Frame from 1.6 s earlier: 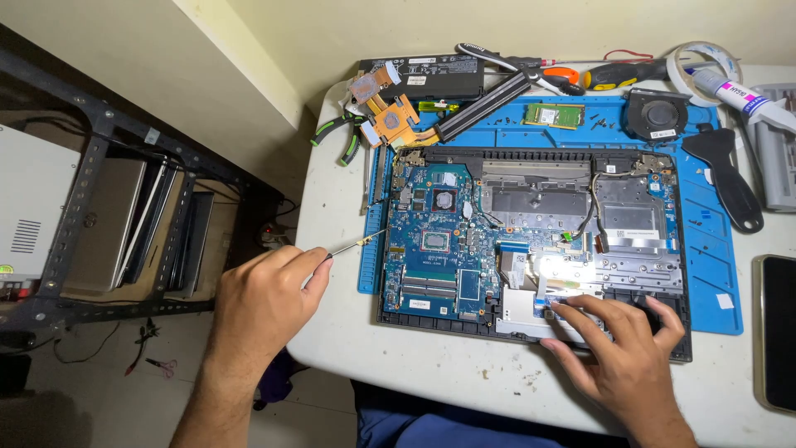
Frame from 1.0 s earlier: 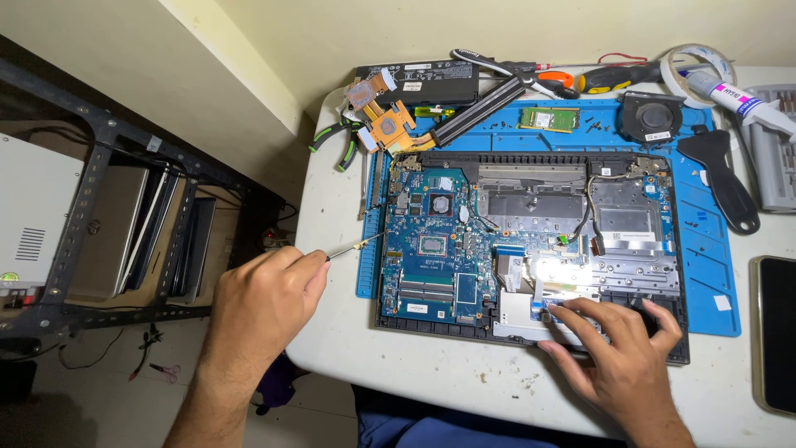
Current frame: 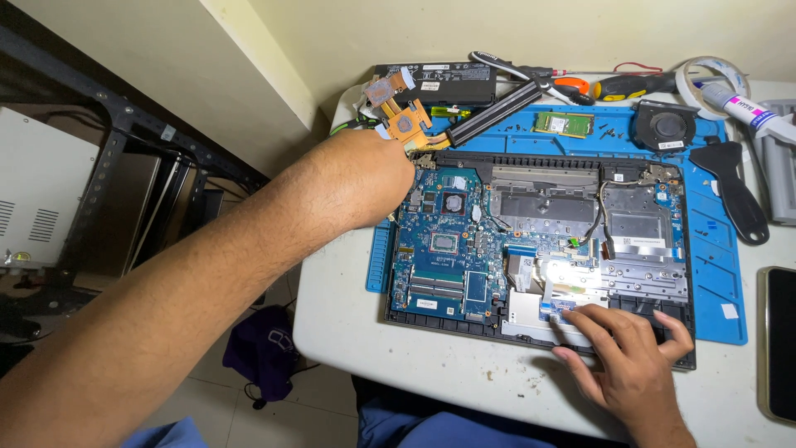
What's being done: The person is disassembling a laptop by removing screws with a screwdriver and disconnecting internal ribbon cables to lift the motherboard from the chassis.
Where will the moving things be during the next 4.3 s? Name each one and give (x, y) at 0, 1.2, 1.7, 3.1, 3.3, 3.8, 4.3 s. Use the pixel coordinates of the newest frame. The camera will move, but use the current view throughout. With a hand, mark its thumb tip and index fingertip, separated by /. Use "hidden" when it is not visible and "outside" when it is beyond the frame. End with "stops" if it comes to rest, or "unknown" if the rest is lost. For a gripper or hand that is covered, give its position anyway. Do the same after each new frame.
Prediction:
left hand: (373, 182)/(374, 199) (379, 180)/(387, 193) (377, 176)/(386, 189) (464, 336)/(463, 343) (468, 338)/(468, 345) (469, 349)/(470, 352) (482, 353)/(477, 350)
right hand: (558, 345)/(570, 312) (558, 342)/(572, 313) (558, 340)/(572, 315) (581, 337)/(591, 317) (590, 329)/(603, 312) (596, 332)/(596, 322) (550, 350)/(548, 343)

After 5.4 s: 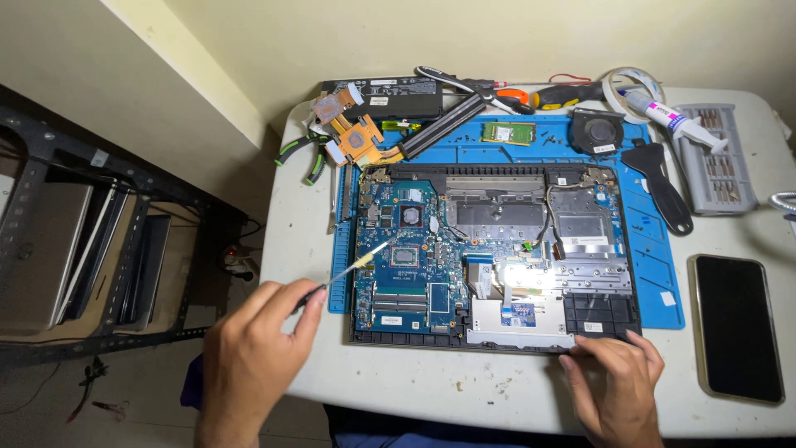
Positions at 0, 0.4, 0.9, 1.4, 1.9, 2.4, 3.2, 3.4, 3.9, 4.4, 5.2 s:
thin screwdriver with yellow tape on shaft: (341, 275) (319, 212) (328, 199) (330, 184) (340, 172) (352, 161) stops
left hand: (320, 298)/(315, 290) (303, 222)/(295, 222) (315, 208)/(307, 209) (316, 184)/(309, 193) (312, 164)/(311, 176) (338, 130)/(342, 136) (333, 123)/(337, 134) (342, 173)/(345, 127) (331, 131)/(333, 129) (337, 122)/(336, 126) (338, 180)/(344, 139)
right hand: (566, 360)/(584, 341) (539, 360)/(569, 314) (538, 359)/(568, 313) (538, 360)/(569, 313) (536, 361)/(569, 315) (540, 361)/(572, 316) (536, 365)/(566, 317) (535, 364)/(565, 316) stops

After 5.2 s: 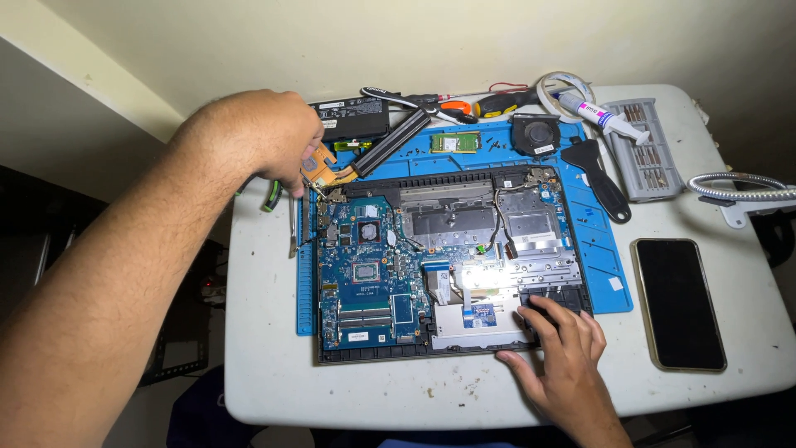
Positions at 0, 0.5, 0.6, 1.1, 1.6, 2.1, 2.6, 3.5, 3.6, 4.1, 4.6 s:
thin screwdriver with yellow tape on shaft: (311, 184) (310, 185) (310, 185) (312, 187) (312, 185) (311, 184) (312, 231) (416, 363) (416, 362) (427, 365) (429, 371)
left hand: (294, 202)/(296, 162) (285, 190)/(298, 163) (278, 152)/(280, 157) (275, 152)/(285, 160) (280, 149)/(288, 156) (282, 145)/(292, 156) (286, 231)/(299, 244) (394, 378)/(395, 369) (397, 378)/(394, 368) (413, 381)/(405, 369) (416, 385)/(407, 379)
right hand: (502, 358)/(521, 312) (500, 357)/(521, 313) (502, 359)/(521, 313) (504, 360)/(522, 313) (505, 359)/(524, 312) (507, 358)/(527, 312) (509, 355)/(532, 317) (512, 328)/(510, 321) (506, 345)/(510, 339) (468, 358)/(459, 350) (461, 362)/(467, 353)

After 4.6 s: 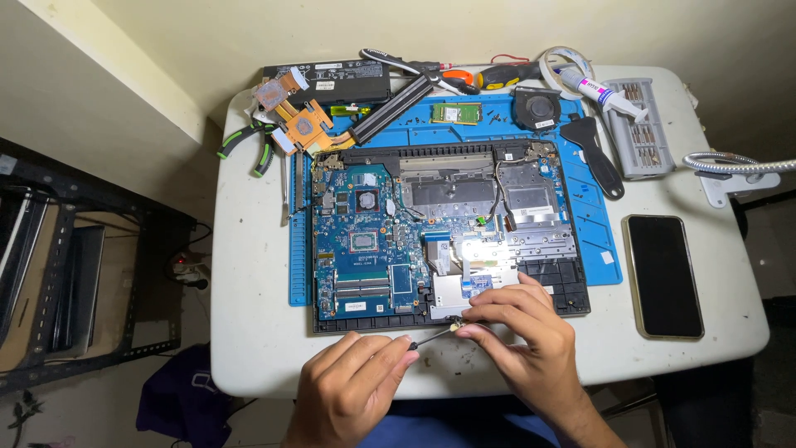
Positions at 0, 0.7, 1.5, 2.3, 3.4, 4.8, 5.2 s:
thin screwdriver with yellow tape on shaft: (429, 339) (362, 302) (305, 289) (306, 289) (315, 286) stops
wide ribbon cable with blue end: (438, 254) (438, 254) (447, 281) (449, 281) (445, 287) (432, 251) (432, 251)
left hand: (415, 352)/(407, 346) (346, 323)/(341, 312) (294, 305)/(293, 300) (299, 303)/(293, 297) (303, 307)/(302, 299) stops
right hand: (460, 330)/(467, 321) (432, 285)/(459, 218) (441, 289)/(482, 226) (449, 283)/(483, 223) (446, 297)/(498, 213) (430, 280)/(424, 278) (427, 277)/(432, 283)

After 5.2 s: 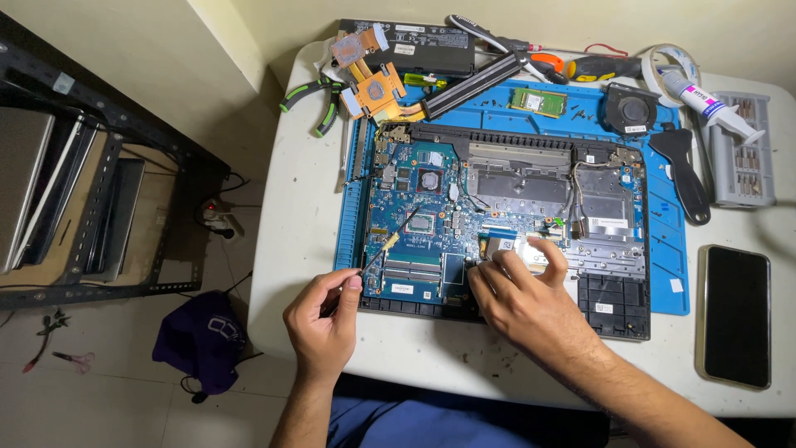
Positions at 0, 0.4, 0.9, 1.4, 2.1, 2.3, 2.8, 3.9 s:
right hand: (487, 272)/(490, 279) (486, 281)/(498, 280) (461, 323)/(477, 288) (487, 309)/(483, 289) (475, 287)/(474, 283) (476, 284)/(474, 280) (484, 292)/(480, 290) (545, 248)/(541, 224)

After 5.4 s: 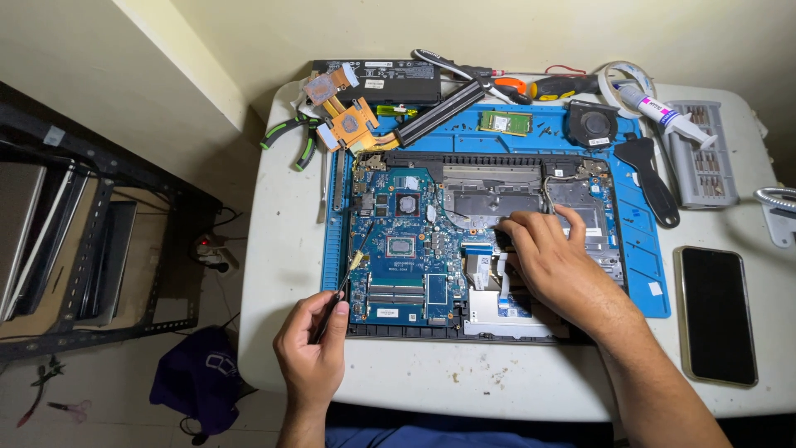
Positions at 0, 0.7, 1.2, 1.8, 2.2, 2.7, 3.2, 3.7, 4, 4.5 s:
right hand: (523, 248)/(505, 225) (518, 255)/(505, 228) (519, 255)/(505, 229) (527, 258)/(502, 229) (525, 255)/(502, 227) (518, 255)/(496, 230) (450, 190)/(453, 173) (460, 178)/(437, 168) (442, 190)/(425, 179) (454, 187)/(455, 162)

